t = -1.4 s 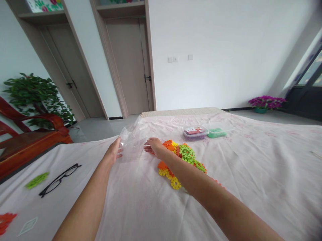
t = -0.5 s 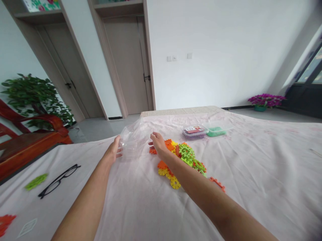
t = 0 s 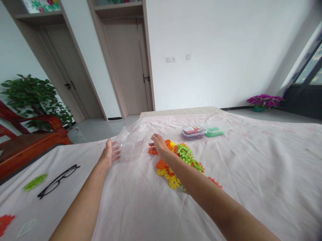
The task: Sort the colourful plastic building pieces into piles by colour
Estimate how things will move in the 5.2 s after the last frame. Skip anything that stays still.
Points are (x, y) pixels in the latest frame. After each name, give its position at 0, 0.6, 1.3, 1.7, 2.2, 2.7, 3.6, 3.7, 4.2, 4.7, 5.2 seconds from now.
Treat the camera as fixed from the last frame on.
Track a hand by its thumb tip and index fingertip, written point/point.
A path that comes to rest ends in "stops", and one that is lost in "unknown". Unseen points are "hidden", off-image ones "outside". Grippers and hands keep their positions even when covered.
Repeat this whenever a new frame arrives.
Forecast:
large clear plastic container: (132, 142) (131, 140) (120, 141) (94, 150) (88, 150) stops
clear box for purple pieces: (193, 135) (193, 135) (193, 135) (193, 135) (193, 135) (193, 135) (193, 135) (193, 135) (193, 133) (177, 135) (166, 151)
clear lid with red label: (193, 131) (193, 131) (193, 131) (193, 131) (193, 131) (193, 131) (193, 131) (193, 131) (193, 129) (179, 131) (171, 146)
heap of colourful plastic building pieces: (177, 163) (177, 163) (177, 163) (177, 163) (177, 163) (177, 163) (177, 163) (183, 166) (182, 165) (179, 169) (179, 169)
left hand: (111, 140)/(117, 142) (126, 154)/(126, 153) (111, 156)/(111, 154) (86, 165)/(86, 164) (80, 169)/(80, 167) unknown
right hand: (153, 138)/(152, 134) (166, 142)/(165, 135) (195, 141)/(192, 136) (202, 147)/(199, 142) (201, 150)/(198, 145) (203, 150)/(200, 145) (186, 143)/(183, 137) (184, 147)/(181, 142) (188, 138)/(186, 135) (183, 136)/(181, 134) (173, 161)/(173, 156)

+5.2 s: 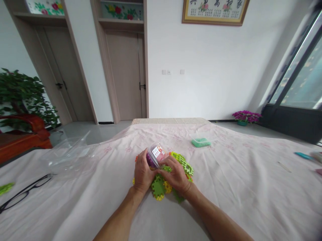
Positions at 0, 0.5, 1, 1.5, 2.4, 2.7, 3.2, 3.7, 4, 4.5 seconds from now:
clear box for purple pieces: (153, 159) (158, 153) (157, 154) (152, 158) (157, 158) (148, 156) (149, 160) (141, 159) stops
clear lid with red label: (158, 154) (162, 153) (164, 155) (172, 154) (180, 144) (180, 145) (158, 156) (145, 155) stops
left hand: (160, 165)/(147, 149) (160, 165)/(159, 154) (159, 165)/(161, 154) (153, 164)/(153, 151) (154, 164)/(162, 160) (148, 159)/(145, 148) (152, 164)/(136, 147) (144, 163)/(124, 149) (143, 163)/(125, 150) (140, 161)/(132, 152)
right hand: (159, 169)/(160, 164) (160, 161)/(162, 151) (166, 158)/(164, 163) (180, 150)/(177, 157) (193, 146)/(187, 144) (192, 145)/(186, 143) (176, 148)/(171, 153) (190, 151)/(187, 146) (199, 149)/(198, 140) (199, 146)/(198, 143)

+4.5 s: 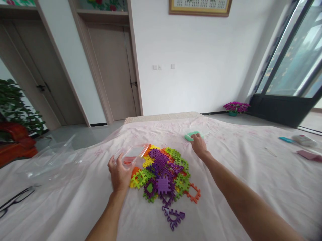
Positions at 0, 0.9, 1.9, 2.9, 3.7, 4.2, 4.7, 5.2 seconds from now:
small clear box for green discs: (193, 137) (176, 151) (164, 158) (166, 160) (164, 162) (164, 160) (167, 157) (142, 151)
small clear lid: (193, 134) (177, 147) (167, 153) (170, 154) (174, 150) (186, 137) (180, 142) (180, 140)
left hand: (133, 162)/(123, 153) (129, 163)/(121, 150) (167, 168)/(157, 155) (166, 169)/(158, 154) (169, 169)/(158, 153) (166, 168)/(155, 150) (159, 158)/(171, 151) (146, 148)/(140, 134)
right hand: (192, 140)/(191, 137) (187, 144)/(187, 145) (166, 171)/(164, 167) (167, 165)/(169, 169) (175, 159)/(170, 149) (194, 141)/(193, 132) (188, 145)/(187, 138) (188, 146)/(186, 136)

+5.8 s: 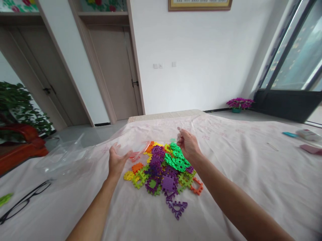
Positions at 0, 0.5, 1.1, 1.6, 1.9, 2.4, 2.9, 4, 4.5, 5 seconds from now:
clear box for purple pieces: (135, 157) (135, 157) (135, 152) (136, 149) (138, 149) (138, 152) (133, 157) (46, 213) (37, 217) (26, 221)
clear lid with red label: (136, 155) (136, 155) (136, 152) (136, 149) (138, 150) (137, 152) (136, 154) (65, 196) (55, 200) (43, 204)
small clear box for green discs: (126, 149) (127, 148) (131, 147) (134, 145) (136, 145) (137, 148) (132, 154) (46, 209) (37, 213) (28, 217)
small clear lid: (170, 136) (141, 141) (137, 143) (138, 142) (140, 142) (140, 145) hidden hidden hidden hidden
left hand: (131, 151)/(118, 144) (132, 152)/(118, 145) (135, 153)/(121, 146) (123, 151)/(124, 144) (128, 142)/(127, 146) (131, 154)/(130, 152) (129, 159)/(129, 157) (32, 220)/(32, 214) unknown
right hand: (179, 131)/(180, 132) (148, 138)/(149, 138) (146, 138)/(149, 133) (150, 135)/(150, 133) (156, 131)/(153, 135) (152, 136)/(148, 142) (157, 138)/(154, 140) (184, 145)/(183, 140) (190, 145)/(189, 140) (181, 148)/(179, 147)

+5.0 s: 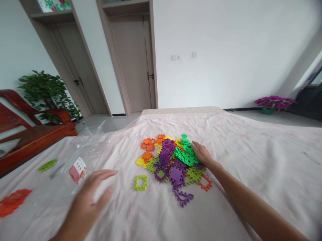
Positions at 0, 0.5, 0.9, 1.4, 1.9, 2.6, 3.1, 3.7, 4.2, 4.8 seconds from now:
heap of colourful plastic building pieces: (171, 161) (169, 159) (161, 159) (158, 158) (151, 166) (154, 165) (150, 166) (145, 165) (143, 164) (142, 165)
right hand: (192, 145)/(190, 143) (175, 147)/(179, 143) (161, 135)/(159, 138) (174, 140)/(174, 139) (147, 143)/(145, 142) (185, 153)/(184, 150) (188, 155)/(184, 150) (183, 153)/(179, 149) (180, 155)/(176, 153) (195, 149)/(193, 148)

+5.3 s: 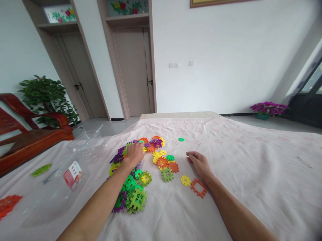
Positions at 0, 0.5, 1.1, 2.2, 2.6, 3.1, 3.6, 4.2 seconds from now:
left hand: (141, 151)/(143, 149) (167, 147)/(162, 138) (158, 146)/(159, 143) (161, 151)/(160, 146) (155, 149)/(157, 147) (154, 137)/(152, 135) stops

